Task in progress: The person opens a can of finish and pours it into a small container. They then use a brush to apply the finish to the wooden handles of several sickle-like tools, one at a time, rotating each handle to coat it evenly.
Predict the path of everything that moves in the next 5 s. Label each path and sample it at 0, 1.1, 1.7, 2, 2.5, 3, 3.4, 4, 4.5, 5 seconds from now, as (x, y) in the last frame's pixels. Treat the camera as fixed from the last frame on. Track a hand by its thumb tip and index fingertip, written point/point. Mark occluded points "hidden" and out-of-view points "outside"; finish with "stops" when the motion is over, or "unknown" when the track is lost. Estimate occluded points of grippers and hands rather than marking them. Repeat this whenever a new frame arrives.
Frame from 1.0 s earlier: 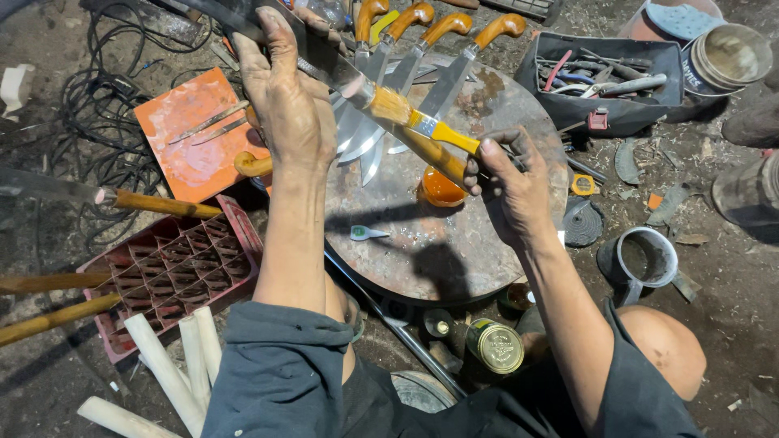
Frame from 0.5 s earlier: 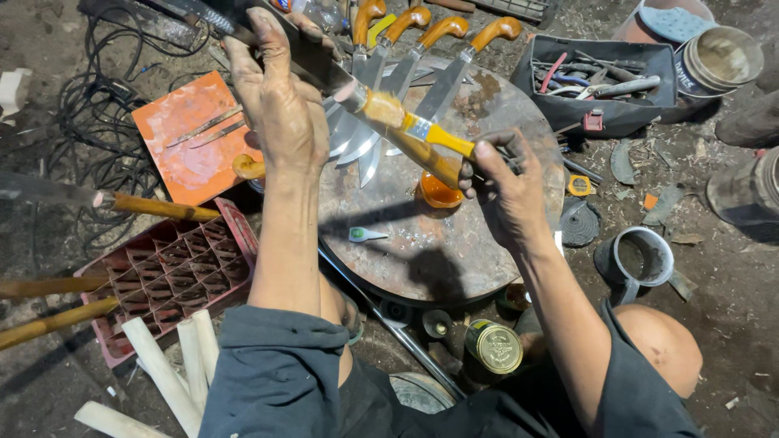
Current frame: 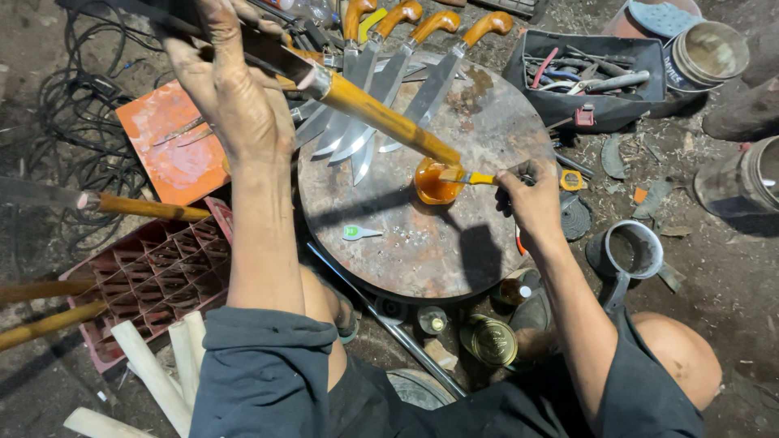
long blade with straight wooden handle: (315, 83) (328, 91) (369, 97) (370, 97) (363, 98) (327, 87) (332, 96) (332, 97) (298, 90) (294, 90)
yellow-handled paintbrush: (480, 179) (483, 154) (457, 133) (465, 145) (447, 150) (470, 185) (476, 144) (450, 157) (478, 183) (484, 150)
left hand: (212, 9)/(215, 11) (242, 23)/(234, 11) (304, 27)/(303, 23) (300, 25)/(303, 19) (291, 24)/(302, 21) (213, 18)/(246, 21) (207, 31)/outside (199, 28)/outside (155, 37)/(137, 10) (130, 19)/(149, 0)
right hand: (497, 172)/(501, 180) (517, 154)/(521, 163) (506, 143)/(506, 151) (513, 148)/(515, 155) (492, 157)/(495, 162) (489, 185)/(494, 189) (522, 151)/(525, 157) (493, 159)/(494, 162) (505, 181)/(510, 187) (522, 157)/(524, 161)

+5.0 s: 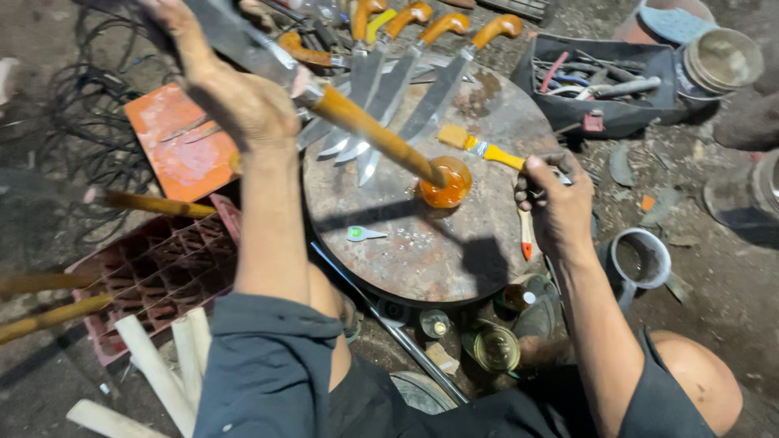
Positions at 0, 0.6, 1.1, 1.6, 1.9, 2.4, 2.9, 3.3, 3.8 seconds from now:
long blade with straight wooden handle: (306, 89) (343, 97) (342, 100) (300, 89) (289, 92) (331, 107) (310, 104) (256, 97) (250, 97)
yellow-handled paintbrush: (493, 152) (453, 130) (443, 146) (487, 184) (518, 157) (445, 135) (467, 165) (505, 178) (492, 189)
left hand: (148, 16)/outside outside/(267, 11) (256, 5)/(265, 9) (172, 7)/(205, 24) (138, 6)/(173, 17) (191, 15)/outside (146, 33)/(190, 23) (64, 63)/(41, 0) (58, 68)/(22, 10)
right hand: (531, 161)/(533, 165) (510, 138)/(508, 145) (489, 152)/(492, 153) (515, 184)/(519, 189) (549, 163)/(551, 167) (502, 142)/(501, 148) (504, 168)/(508, 173) (526, 185)/(532, 186) (510, 197)/(514, 195)

